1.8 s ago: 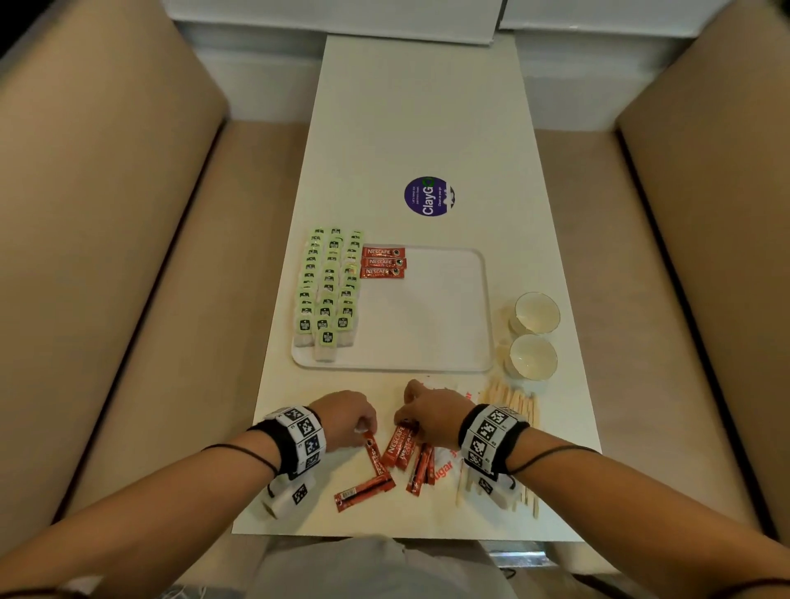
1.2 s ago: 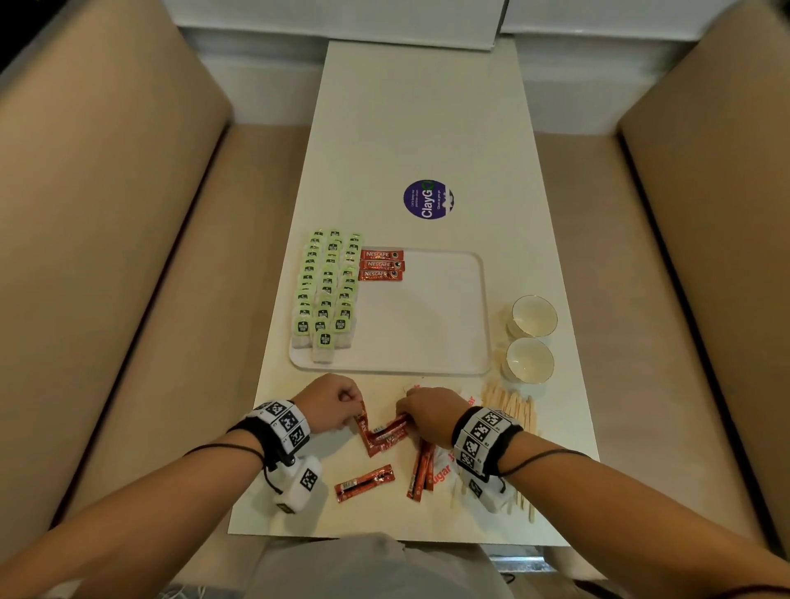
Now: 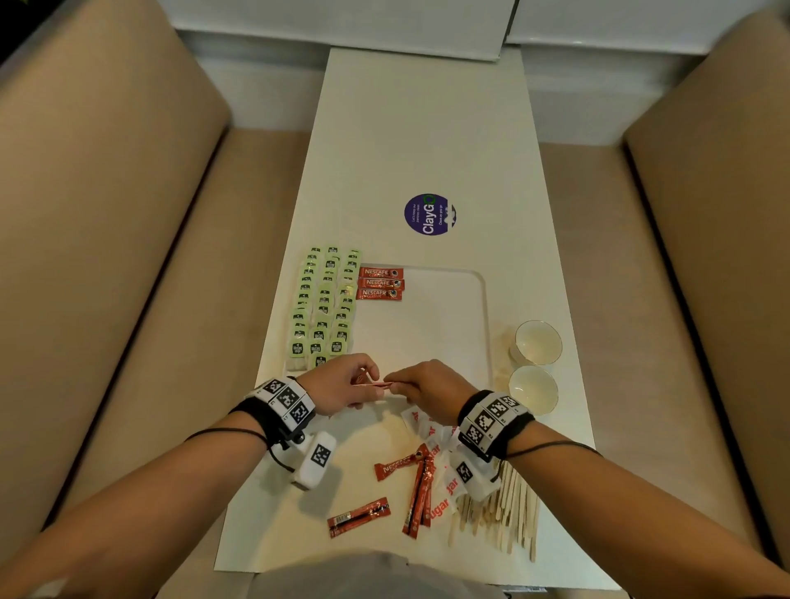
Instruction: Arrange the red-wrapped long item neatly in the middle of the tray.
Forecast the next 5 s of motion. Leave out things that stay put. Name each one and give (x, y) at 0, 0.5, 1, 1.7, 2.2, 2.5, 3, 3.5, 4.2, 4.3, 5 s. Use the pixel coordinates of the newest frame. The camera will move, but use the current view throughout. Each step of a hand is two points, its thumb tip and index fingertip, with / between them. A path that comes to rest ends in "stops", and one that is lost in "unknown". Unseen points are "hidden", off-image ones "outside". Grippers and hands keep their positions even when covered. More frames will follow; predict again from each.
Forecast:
red Nescafe stick sachet: (378, 384) (385, 351) (389, 342) (392, 315) (379, 306) stops
red Nescafe stick sachet: hidden hidden hidden (338, 345) (340, 340) (341, 340) (345, 327) (357, 325) (382, 311) (383, 315) (377, 317)
red Nescafe stick sachet: (352, 401) (343, 379) (335, 357) (332, 356) (334, 353) (334, 352) (328, 354) hidden hidden hidden (337, 341)
left hand: (384, 393)/(376, 384) (356, 348)/(353, 347) (371, 336)/(372, 345) (358, 343)/(358, 335) (348, 340)/(355, 337) (350, 337)/(356, 338) (348, 325)/(357, 331) (354, 331)/(358, 334) (342, 325)/(343, 333) (340, 335)/(342, 339) (337, 347)/(355, 323)
right hand: (389, 382)/(386, 392) (413, 350)/(405, 341) (404, 346)/(402, 331) (416, 314)/(410, 322) (399, 307)/(398, 311) (398, 307)/(397, 315) (396, 305)/(400, 314) (382, 299)/(387, 327) (410, 310)/(405, 318) (409, 312)/(404, 323) (397, 318)/(397, 331)

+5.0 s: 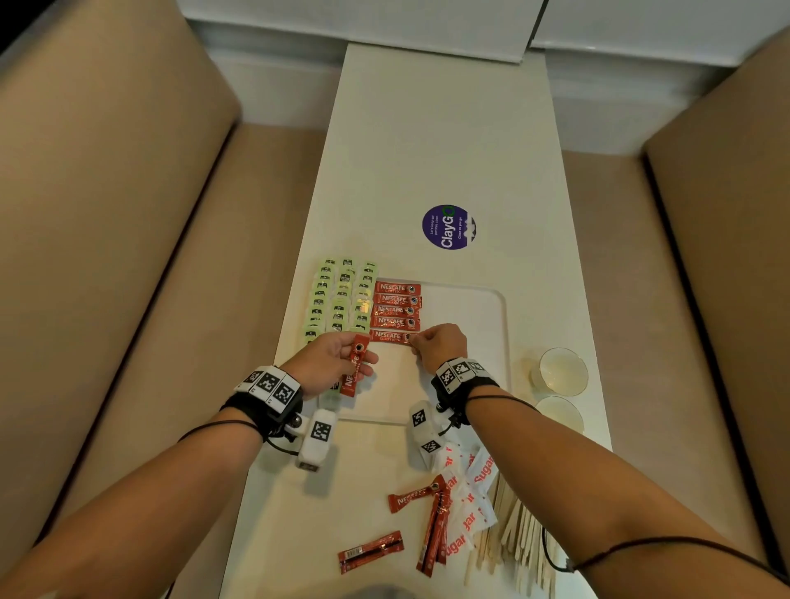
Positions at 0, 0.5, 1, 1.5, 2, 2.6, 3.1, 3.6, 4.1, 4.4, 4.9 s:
red Nescafe stick sachet: (353, 366) (360, 367) (374, 362) (380, 362) (395, 347) stops
red Nescafe stick sachet: (415, 494) (415, 494) (415, 494) (415, 494) (415, 494) (415, 494) (415, 494) (415, 494) (427, 492) (401, 492) (383, 515)
left hand: (353, 371)/(372, 345) (362, 358)/(368, 364) (376, 358)/(379, 358) (376, 368)/(380, 361) (355, 356)/(359, 350) (347, 385)/(353, 385) (354, 398)/(358, 394) (406, 481)/(404, 469) (415, 497)/(413, 489) (393, 494)/(391, 496) (388, 565)/(369, 528)
right hand: (414, 338)/(413, 352) (414, 330)/(421, 352) (392, 349)/(392, 349) (405, 353)/(400, 362) (422, 344)/(417, 350) (414, 345)/(428, 344) (413, 339)/(430, 355) (434, 465)/(442, 464) (430, 515)/(474, 522) (424, 516)/(458, 523) (427, 510)/(456, 520)

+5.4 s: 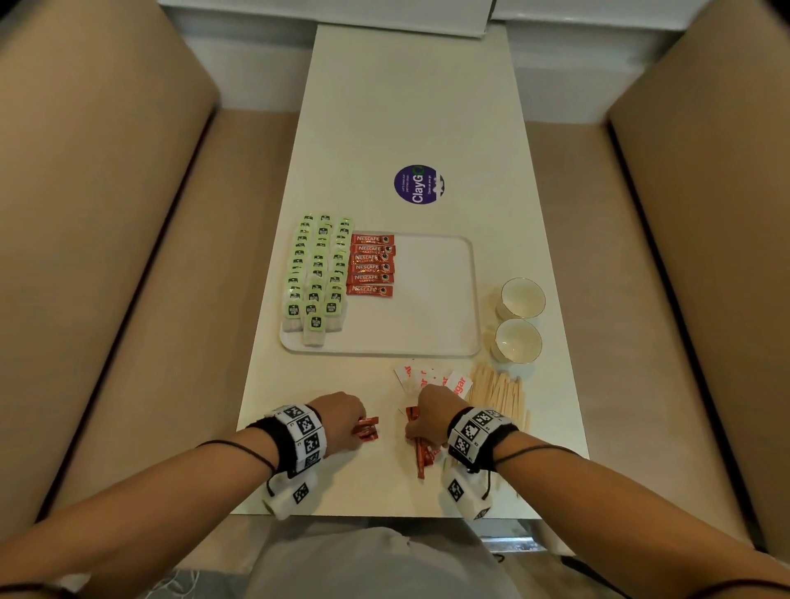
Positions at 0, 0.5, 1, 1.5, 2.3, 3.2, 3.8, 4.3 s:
red Nescafe stick sachet: (418, 450) (420, 446) (400, 417) (373, 374) (356, 317) (366, 304) stops
red Nescafe stick sachet: (428, 446) (429, 442) (405, 414) (368, 369) (316, 311) (322, 292) (344, 301) (357, 327)
red Nescafe stick sachet: (360, 424) (366, 407) (375, 383) (359, 350) (306, 311) (312, 293) (337, 300) (356, 328)
red Nescafe stick sachet: (358, 436) (362, 424) (374, 397) (362, 364) (302, 314) (308, 296) (334, 307) (356, 336)
left hand: (355, 437)/(347, 437) (367, 412)/(368, 422) (393, 381)/(384, 397) (377, 338)/(388, 353) (335, 313)/(328, 318) (342, 302)/(331, 298) (344, 310)/(341, 314) (352, 338)/(354, 300)
right hand: (406, 432)/(422, 425) (410, 424)/(426, 425) (398, 393)/(417, 409) (373, 345)/(390, 365) (376, 318)/(370, 320) (391, 304)/(385, 305) (390, 304)/(388, 311) (386, 301)/(386, 312)

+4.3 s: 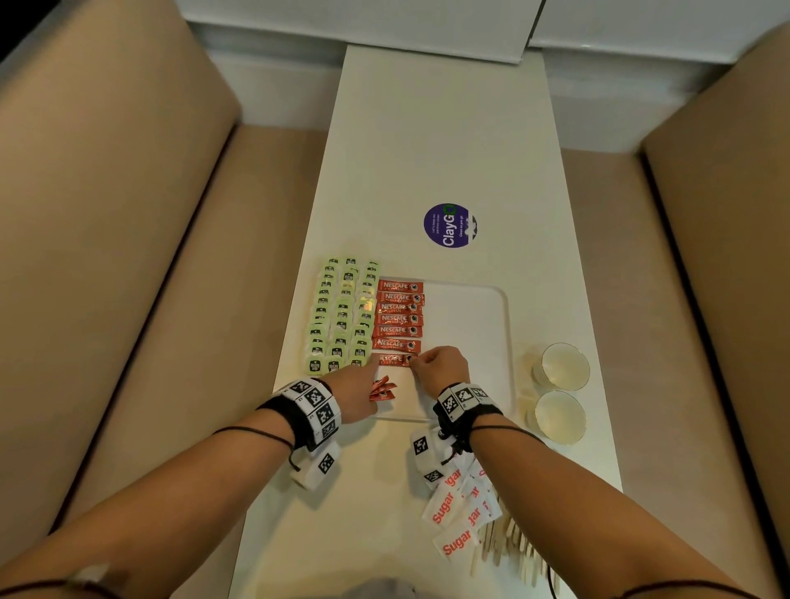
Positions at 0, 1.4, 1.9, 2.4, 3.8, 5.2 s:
red Nescafe stick sachet: (381, 384) (389, 379) (387, 382) (387, 373) (386, 368) (394, 368)
red Nescafe stick sachet: (381, 390) (391, 385) (390, 388) (389, 378) (372, 365) (354, 358)
red Nescafe stick sachet: (380, 396) (390, 391) (389, 394) (388, 384) (367, 370) (350, 368)
left hand: (378, 403)/(380, 357) (388, 399)/(383, 342) (387, 404)/(378, 342) (388, 393)/(379, 332) (388, 375)/(390, 376) (361, 372)/(360, 374)
right hand: (413, 357)/(413, 370) (417, 348)/(424, 376) (417, 354)/(426, 373) (416, 341)/(425, 370) (408, 373)/(405, 372) (417, 367)/(422, 381)

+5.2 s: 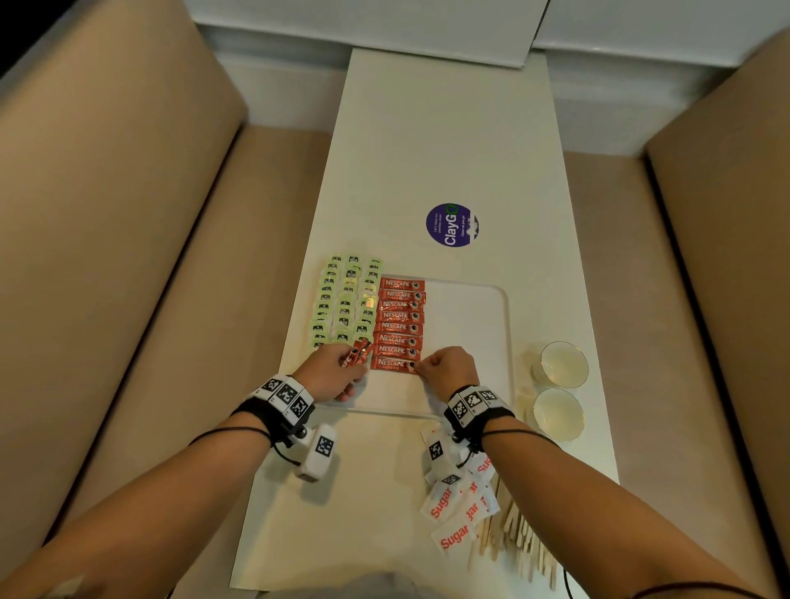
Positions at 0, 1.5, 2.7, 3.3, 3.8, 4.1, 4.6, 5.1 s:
red Nescafe stick sachet: (355, 353) (386, 368) (392, 378) hidden hidden hidden (394, 379) (394, 379)
red Nescafe stick sachet: (352, 363) (352, 360) (358, 393) (379, 382) (386, 378) (392, 378) (392, 394) (393, 394)
left hand: (362, 367)/(361, 369) (374, 372)/(377, 365) (364, 382)/(373, 382) (382, 386)/(384, 385) (375, 379)/(378, 373) (372, 378)/(376, 369) (378, 393)/(364, 389) (378, 393)/(365, 390)
right hand: (418, 363)/(422, 378) (413, 369)/(412, 373) (409, 367)/(422, 370) (390, 375)/(391, 379) (406, 373)/(404, 384) (413, 371)/(410, 381) (416, 389)/(415, 397) (412, 389)/(416, 396)

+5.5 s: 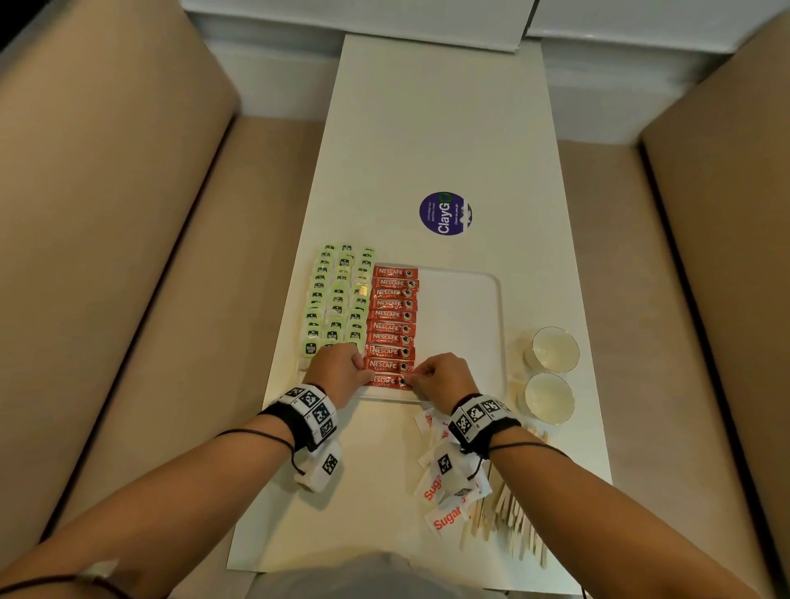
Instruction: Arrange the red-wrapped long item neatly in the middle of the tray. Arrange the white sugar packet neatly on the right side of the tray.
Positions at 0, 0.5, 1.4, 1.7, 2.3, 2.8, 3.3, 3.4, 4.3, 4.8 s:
white sugar packet: hidden hidden (479, 441) (477, 424) (443, 387) (414, 357) (410, 336) (412, 329) (432, 284) (433, 282)
small bunch of white sugar packets: hidden (431, 430) (445, 448) (434, 425) (413, 386) (388, 356) (387, 323) (385, 317) (388, 304) (395, 300)
left hand: (372, 374)/(359, 374) (420, 425)/(412, 413) (452, 447)/(439, 435) (443, 429)/(431, 428) (428, 391)/(428, 392) (402, 369)/(400, 370) (405, 321)/(406, 322) (402, 315)/(403, 318) (391, 296)/(395, 297) (398, 303)/(399, 298)
right hand: (406, 375)/(411, 384) (449, 414)/(448, 405) (471, 453)/(485, 437) (463, 432)/(474, 432) (432, 398)/(439, 386) (423, 345)/(421, 348) (421, 334)/(418, 346) (422, 326)/(419, 339) (438, 285)/(447, 295) (428, 277)/(442, 300)

